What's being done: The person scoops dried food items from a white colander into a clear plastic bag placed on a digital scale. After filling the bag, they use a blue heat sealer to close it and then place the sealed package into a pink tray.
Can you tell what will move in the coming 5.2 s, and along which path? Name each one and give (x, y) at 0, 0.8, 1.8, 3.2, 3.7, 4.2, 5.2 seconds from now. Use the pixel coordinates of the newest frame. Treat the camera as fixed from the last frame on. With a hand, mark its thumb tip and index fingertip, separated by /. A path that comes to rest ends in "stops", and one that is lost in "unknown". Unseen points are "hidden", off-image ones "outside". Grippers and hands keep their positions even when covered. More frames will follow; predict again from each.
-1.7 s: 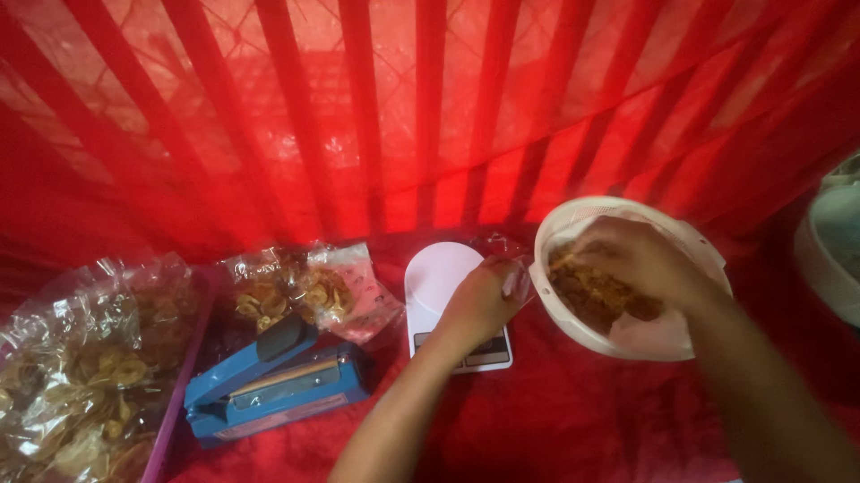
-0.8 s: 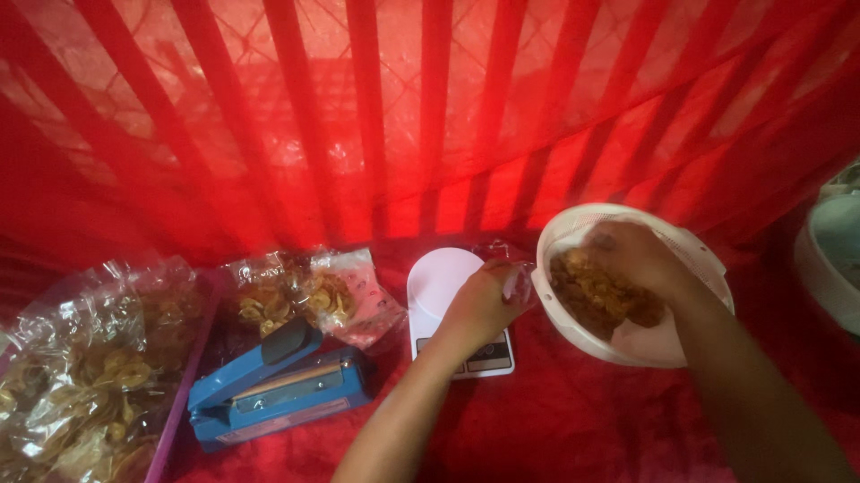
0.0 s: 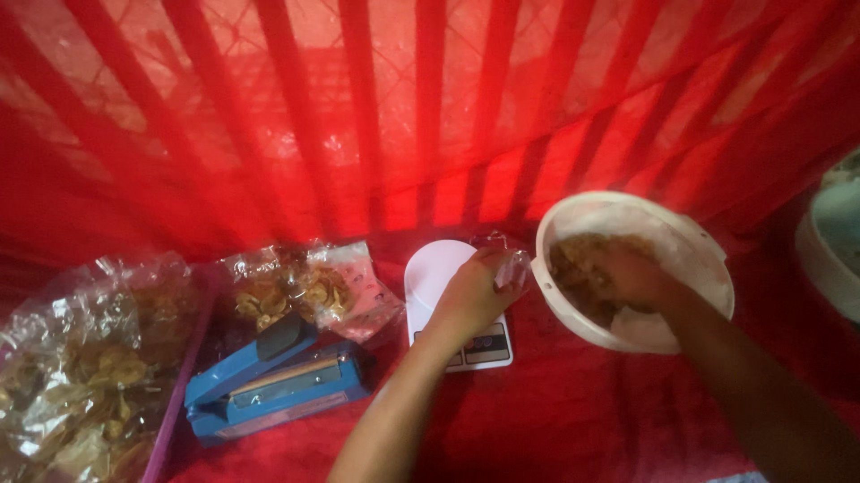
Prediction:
left hand: (522, 282)/(522, 251) (516, 289)/(520, 257) (524, 285)/(522, 269) (532, 290)/(526, 266) (519, 291)/(523, 261) stops
right hand: (589, 278)/(588, 278) (604, 263)/(602, 263) (586, 260)/(582, 260) (565, 257)/(559, 256) (598, 281)/(597, 283) (609, 265)/(605, 267) (570, 270)/(569, 271)

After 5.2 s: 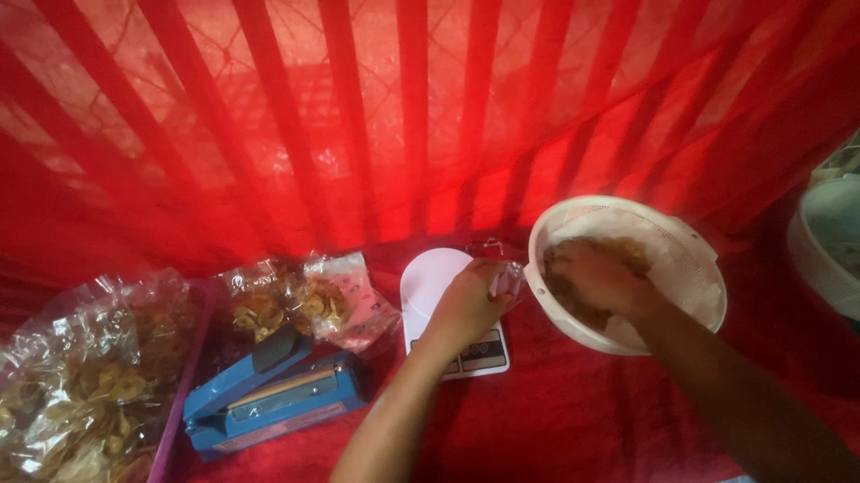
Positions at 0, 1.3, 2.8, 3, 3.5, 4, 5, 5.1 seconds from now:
left hand: (509, 298)/(507, 265) (508, 294)/(508, 265) (506, 295)/(503, 280) (508, 289)/(499, 274) (518, 291)/(506, 271) (519, 296)/(507, 283) (510, 292)/(503, 263) (510, 293)/(504, 264)
right hand: (562, 274)/(561, 275) (581, 262)/(579, 260) (607, 287)/(611, 284) (600, 299)/(604, 291) (597, 298)/(599, 277) (583, 276)/(583, 245) (589, 311)/(594, 288) (590, 306)/(594, 285)

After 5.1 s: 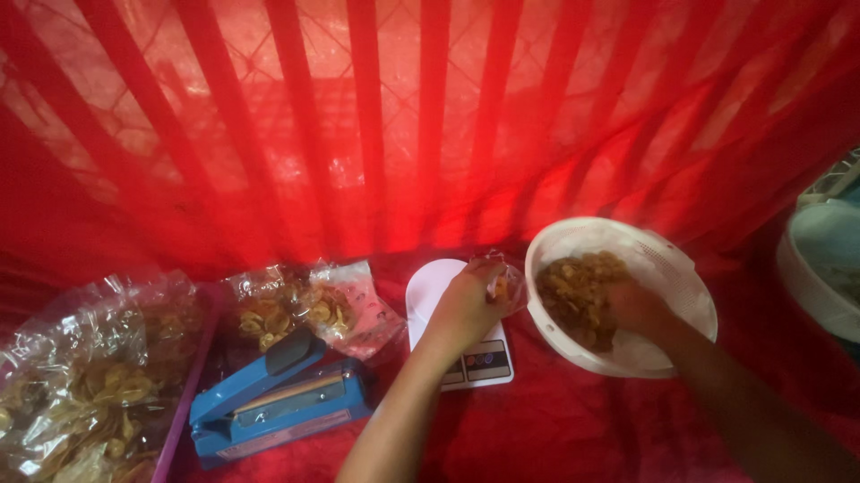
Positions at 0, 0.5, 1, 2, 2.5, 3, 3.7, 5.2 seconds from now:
golden dried chips: (580, 294) (579, 291) (571, 313) (582, 292) (577, 316) (582, 295) (580, 294) (575, 305)
left hand: (514, 301)/(508, 273) (518, 300)/(509, 279) (519, 307)/(514, 283) (509, 294)/(505, 291) (526, 299)/(519, 282) (508, 295)/(499, 282) (502, 295)/(500, 284) (520, 306)/(503, 293)
right hand: (588, 318)/(592, 298) (584, 326)/(589, 318) (548, 289)/(534, 281) (608, 287)/(603, 284) (533, 292)/(524, 287) (609, 275)/(607, 277) (616, 287)/(614, 284) (557, 274)/(548, 266)

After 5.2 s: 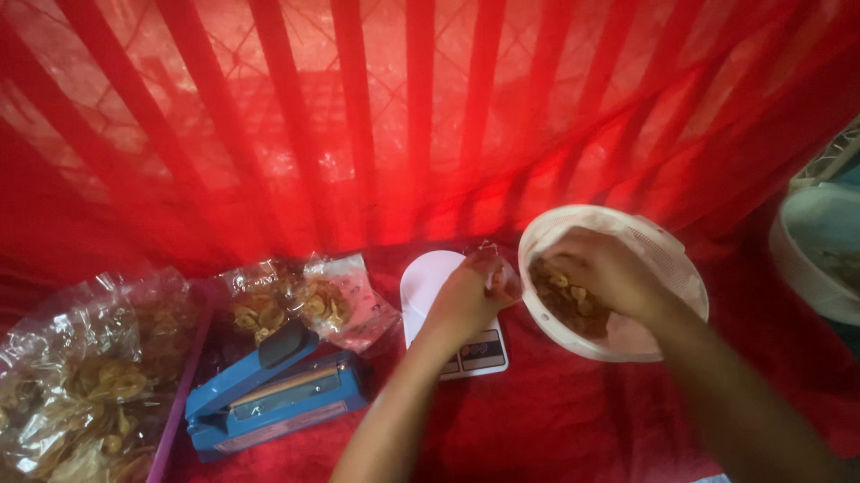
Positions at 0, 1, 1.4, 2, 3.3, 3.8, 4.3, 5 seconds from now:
left hand: (514, 295)/(498, 283) (515, 291)/(501, 278) (481, 272)/(484, 242) (487, 275)/(491, 263) (483, 273)/(486, 252) (486, 276)/(491, 266) (489, 279)/(493, 266) (504, 288)/(498, 278)
right hand: (552, 262)/(542, 254) (523, 286)/(512, 274) (573, 298)/(576, 276) (557, 310)/(584, 265) (571, 297)/(568, 281) (589, 252)/(589, 252) (571, 298)/(580, 292) (574, 264)/(570, 265)

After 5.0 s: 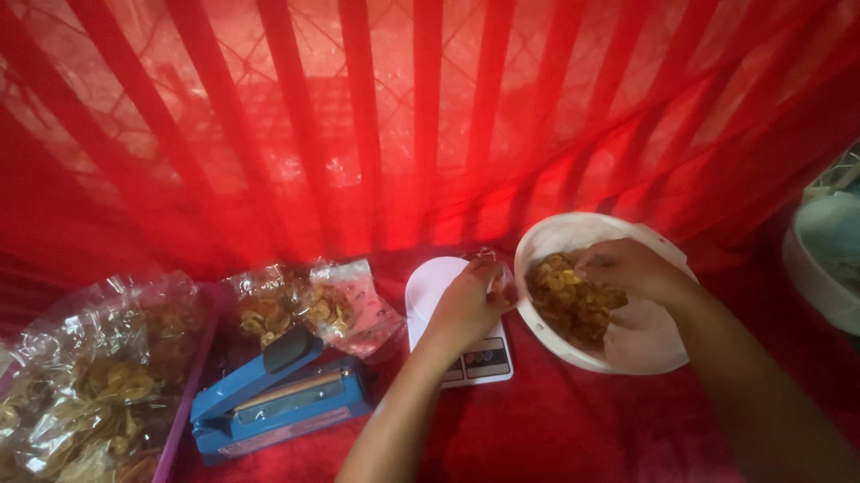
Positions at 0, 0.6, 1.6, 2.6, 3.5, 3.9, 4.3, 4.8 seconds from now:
golden dried chips: (571, 297) (572, 297) (571, 314) (570, 309) (577, 294) stops
left hand: (509, 297)/(504, 287) (505, 290)/(505, 282) (519, 299)/(513, 280) (513, 298)/(513, 277) (499, 287)/(503, 284) (501, 289)/(505, 274) (507, 290)/(505, 267) (513, 298)/(514, 284)
right hand: (580, 274)/(576, 274) (562, 248)/(556, 247) (529, 289)/(520, 282) (545, 282)/(529, 279) (598, 283)/(586, 281) (572, 287)/(564, 286) (601, 288)/(595, 285) (580, 274)/(570, 270)

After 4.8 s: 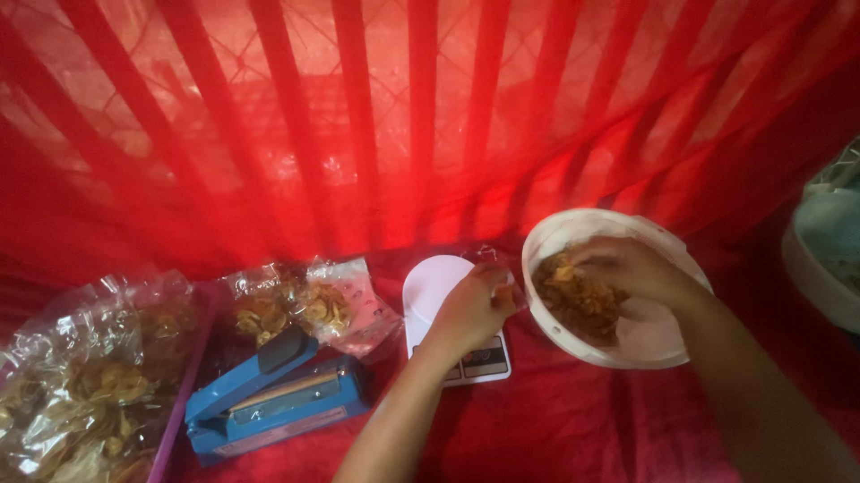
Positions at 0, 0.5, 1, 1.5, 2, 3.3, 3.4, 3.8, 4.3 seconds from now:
left hand: (511, 299)/(512, 284) (513, 296)/(508, 266) (504, 289)/(506, 277) (496, 279)/(502, 275) (488, 285)/(496, 256) (506, 293)/(501, 276) (509, 293)/(502, 269) (505, 292)/(505, 265) (500, 286)/(498, 253)
right hand: (578, 274)/(568, 270) (554, 272)/(545, 266) (593, 290)/(589, 283) (570, 309)/(570, 294) (590, 316)/(592, 294) (568, 332)/(578, 295) (564, 330)/(578, 293) (566, 328)/(577, 291) (571, 290)/(567, 286)

